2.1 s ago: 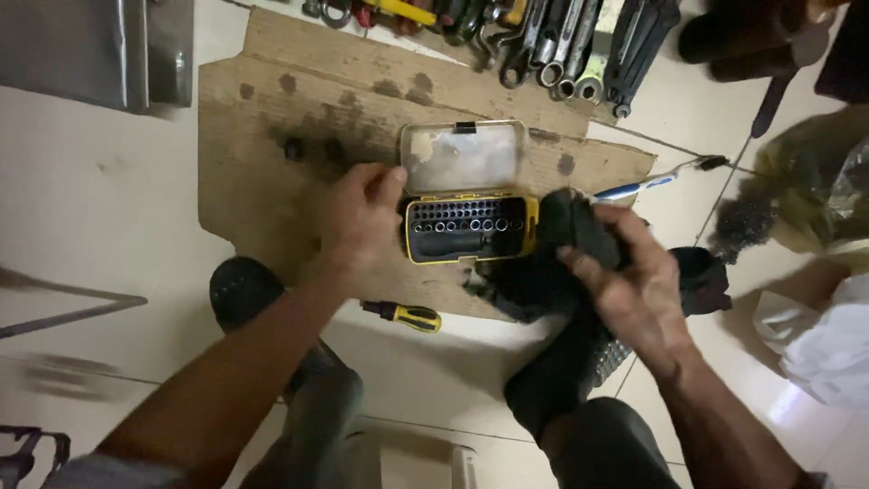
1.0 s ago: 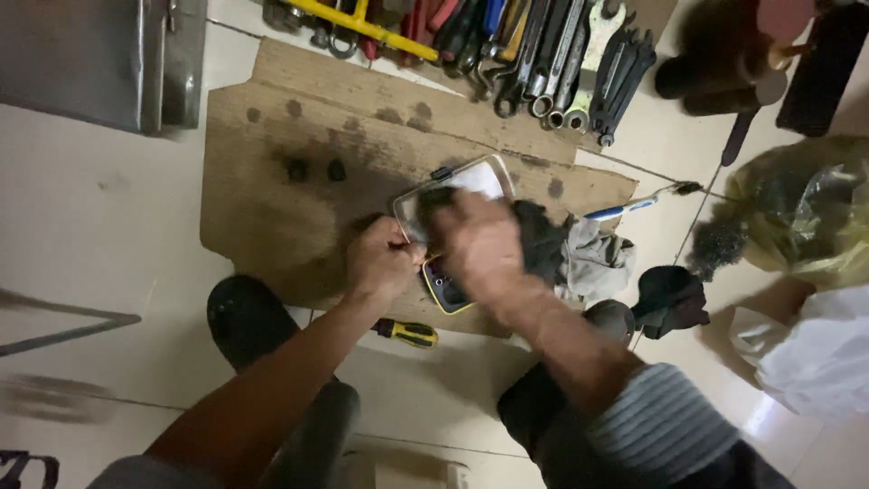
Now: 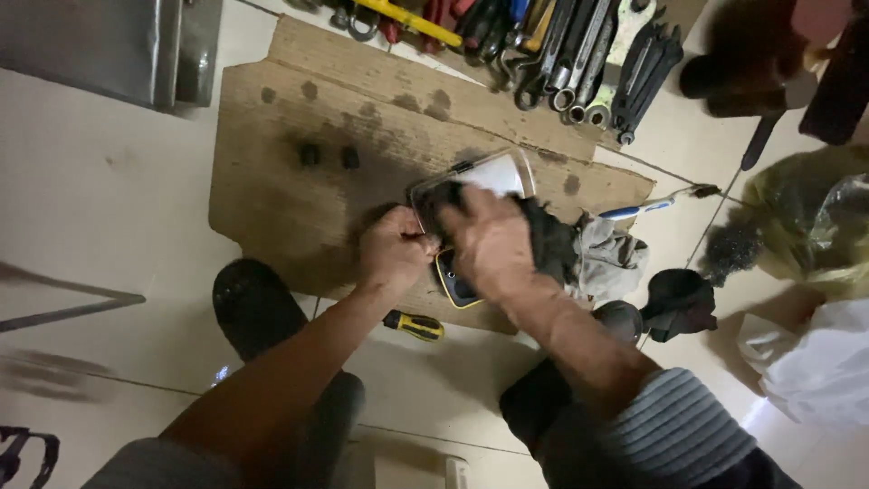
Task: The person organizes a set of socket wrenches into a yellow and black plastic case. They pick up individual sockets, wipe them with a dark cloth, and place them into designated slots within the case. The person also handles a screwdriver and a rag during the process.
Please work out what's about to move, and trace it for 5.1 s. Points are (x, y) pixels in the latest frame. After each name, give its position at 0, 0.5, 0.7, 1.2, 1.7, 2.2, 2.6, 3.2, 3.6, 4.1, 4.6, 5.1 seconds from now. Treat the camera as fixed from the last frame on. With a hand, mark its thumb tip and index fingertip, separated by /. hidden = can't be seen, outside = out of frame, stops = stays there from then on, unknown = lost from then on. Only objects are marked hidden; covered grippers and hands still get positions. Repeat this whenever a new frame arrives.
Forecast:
yellow and black socket case with clear lid: (455, 228) (476, 236) (475, 218) (486, 230) (488, 238) (500, 236) (497, 237) (481, 218) (490, 215) stops
dark wiping cloth: (532, 236) (531, 220) (533, 235) (538, 274) (550, 290) (539, 297) (521, 288) (540, 280) (513, 278) (511, 272) (543, 278) (543, 278)
left hand: (438, 238)/(428, 223) (433, 229)/(428, 218) (420, 229)/(430, 221) (439, 242)/(428, 234) (452, 281)/(443, 279) (461, 283)/(447, 277) (451, 290)/(452, 283) (472, 290)/(452, 256) (478, 280)/(466, 253) (479, 275)/(473, 255) (473, 275)/(454, 252) (481, 281)/(469, 278)
right hand: (460, 236)/(454, 232) (534, 232)/(521, 216) (447, 240)/(438, 238) (555, 296)/(552, 276) (513, 312)/(507, 293) (489, 310)/(491, 297) (499, 316)/(511, 301) (492, 284)/(490, 285) (507, 275)/(522, 262) (507, 270)/(513, 254) (509, 283)/(508, 279) (504, 278)/(499, 273)

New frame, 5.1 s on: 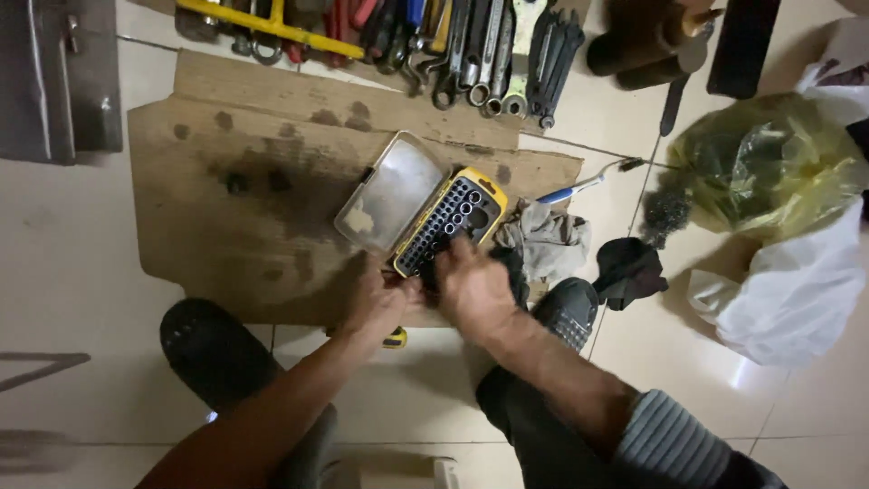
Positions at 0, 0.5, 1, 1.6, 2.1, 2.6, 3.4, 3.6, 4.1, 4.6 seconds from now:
yellow and black socket case with clear lid: (424, 211) (422, 213) (423, 214) (422, 214) (423, 215) (420, 214) (235, 181) (216, 183) (297, 220) (343, 250)
dark wiping cloth: (489, 269) (465, 273) (452, 280) (452, 282) (460, 277) (482, 315) (451, 342) (469, 339) stops
L-shaped metal hex key: hidden hidden hidden hidden hidden hidden (457, 286) (447, 282) (486, 213) outside
left hand: (429, 282)/(418, 281) (420, 277)/(402, 256) (421, 268)/(417, 269) (431, 285)/(410, 263) (417, 276)/(401, 260) (416, 271)/(401, 250) (239, 268)/(225, 229) (227, 270)/(212, 232) (285, 289)/(289, 265) (314, 310)/(314, 277)
right hand: (450, 275)/(445, 271) (467, 252)/(476, 246) (448, 271)/(457, 240) (456, 294)/(460, 253) (460, 271)/(469, 226) (462, 326)/(478, 323) (448, 375)/(455, 334) (477, 300)/(465, 283) (505, 200)/(486, 200) outside

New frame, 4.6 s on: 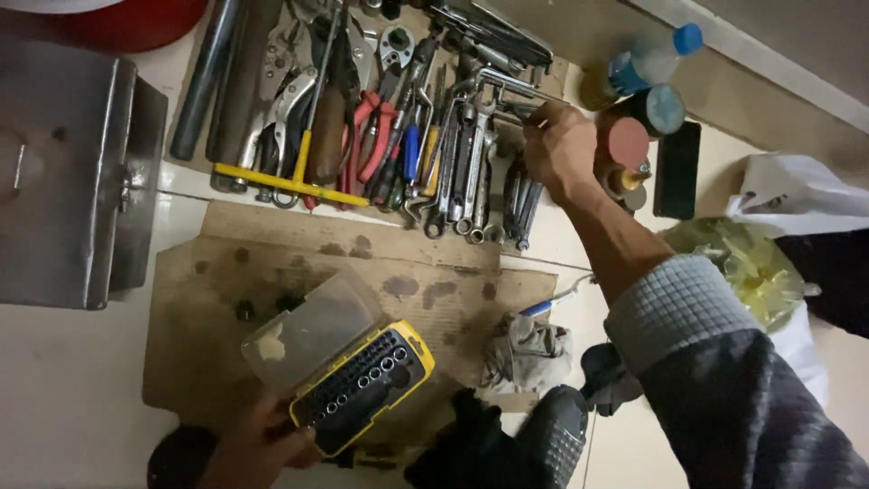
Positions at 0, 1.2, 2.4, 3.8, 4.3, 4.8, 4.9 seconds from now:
yellow and black socket case with clear lid: (341, 368) (368, 335) (380, 318) (369, 337) (373, 339) stops
dark wiping cloth: (475, 446) (447, 431) (410, 380) (465, 437) stops
left hand: (311, 434)/(312, 396) (363, 406)/(356, 386) (366, 388)/(369, 390) (296, 366)/(292, 358) (298, 342)/(295, 332) stops
right hand: (531, 128)/(528, 131) (474, 434)/(466, 395) (416, 406)/(402, 388) (446, 352)/(453, 331) (431, 350)/(438, 336) (432, 361)/(441, 361) (396, 422)/(410, 409)

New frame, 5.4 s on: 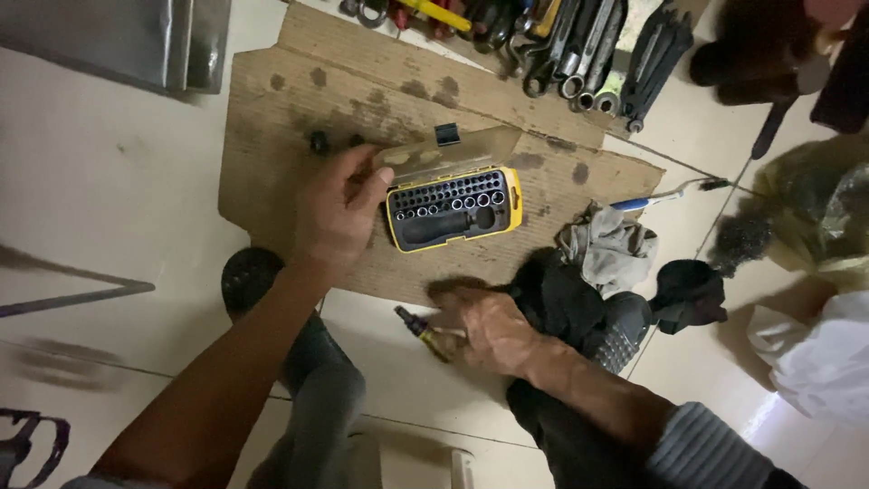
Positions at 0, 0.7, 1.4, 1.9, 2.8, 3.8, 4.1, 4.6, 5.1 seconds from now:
dark wiping cloth: (557, 299) (557, 299) (540, 298) (506, 339) (535, 382) (614, 284) (556, 279) (563, 308) (591, 270)
yellow and black screwdriver: (425, 333) (442, 317) (428, 311) hidden hidden (483, 257) (488, 295) (497, 277) (508, 255)
left hand: (388, 167)/(375, 150) (385, 238)/(385, 252) (455, 287)/(451, 298) (482, 328)/(462, 341) (484, 335)/(487, 335) (458, 230)/(469, 254) (487, 261)/(501, 286) (508, 292)/(503, 302) (502, 230)/(506, 245)
right hand: (429, 329)/(436, 312) (474, 359)/(445, 311) (539, 340)/(560, 284) (536, 371)/(524, 307) (548, 385)/(537, 359) (621, 276)/(595, 278) (563, 318)/(558, 285) (548, 313)/(538, 281) (595, 256)/(570, 254)

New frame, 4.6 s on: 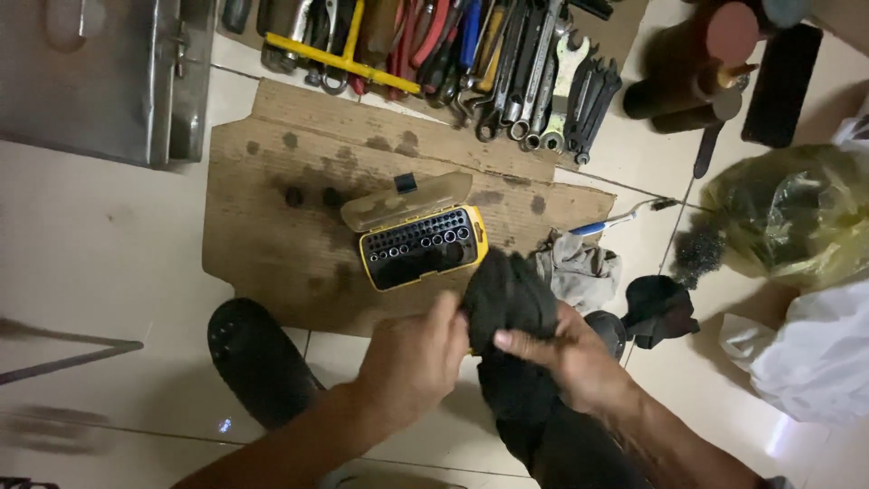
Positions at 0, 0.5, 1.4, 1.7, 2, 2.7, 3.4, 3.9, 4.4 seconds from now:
dark wiping cloth: (513, 330) (539, 293) (499, 334) (512, 347) (507, 336) (497, 365) (545, 275) (530, 274) (541, 265)
yellow and black screwdriver: (443, 307) (446, 287) (455, 331) (471, 359) (459, 336) (436, 329) (494, 310) (486, 297) (492, 299)
left hand: (464, 320)/(461, 329) (447, 264)/(455, 277) (464, 318)/(457, 332) (477, 330)/(480, 340) (469, 338)/(478, 335) (452, 339)/(458, 336) (484, 325)/(489, 343) (486, 311)/(480, 321) (481, 303)/(477, 342)
right hand: (502, 336)/(494, 307) (541, 280)/(525, 279) (473, 340)/(476, 335) (502, 382)/(484, 337) (488, 351)/(479, 329) (496, 370)/(489, 343) (522, 270)/(522, 254) (505, 255)/(505, 255) (526, 258)/(533, 239)

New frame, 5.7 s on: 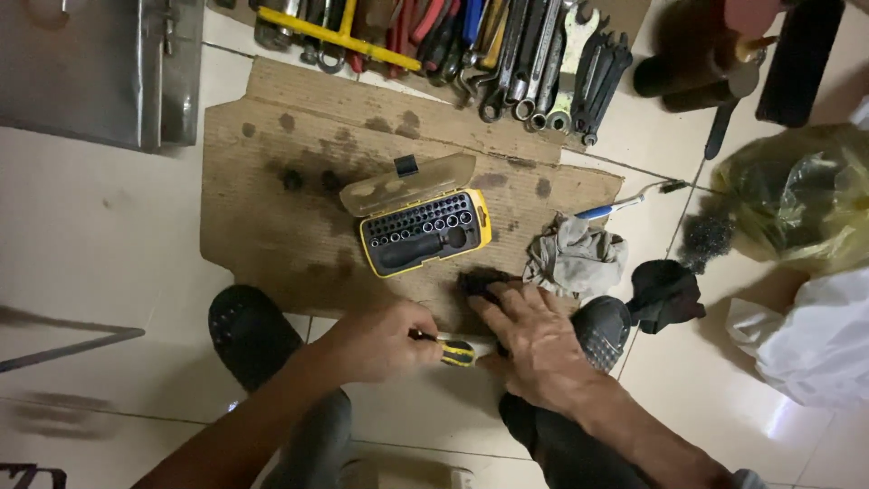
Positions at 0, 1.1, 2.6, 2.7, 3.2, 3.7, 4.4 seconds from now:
yellow and black socket case with clear lid: (420, 219) (416, 216) (414, 205) stops
dark wiping cloth: (492, 292) (514, 321) stops
yellow and black screwdriver: (443, 349) (414, 326) stops
small round dark reddish socket piece: (456, 238) hidden (512, 225) (514, 223) (469, 226) (459, 227) hidden
left hand: (430, 348)/(431, 343) (421, 282)/(421, 256) (432, 263)/(425, 211) (431, 263)/(423, 207) (429, 268)/(417, 201) stops
right hand: (489, 363)/(475, 304) (464, 228)/(474, 217) (509, 237)/(512, 223) (502, 234)/(507, 219) (462, 240)/(470, 229) (449, 227)/(461, 218) (453, 228)/(459, 217)

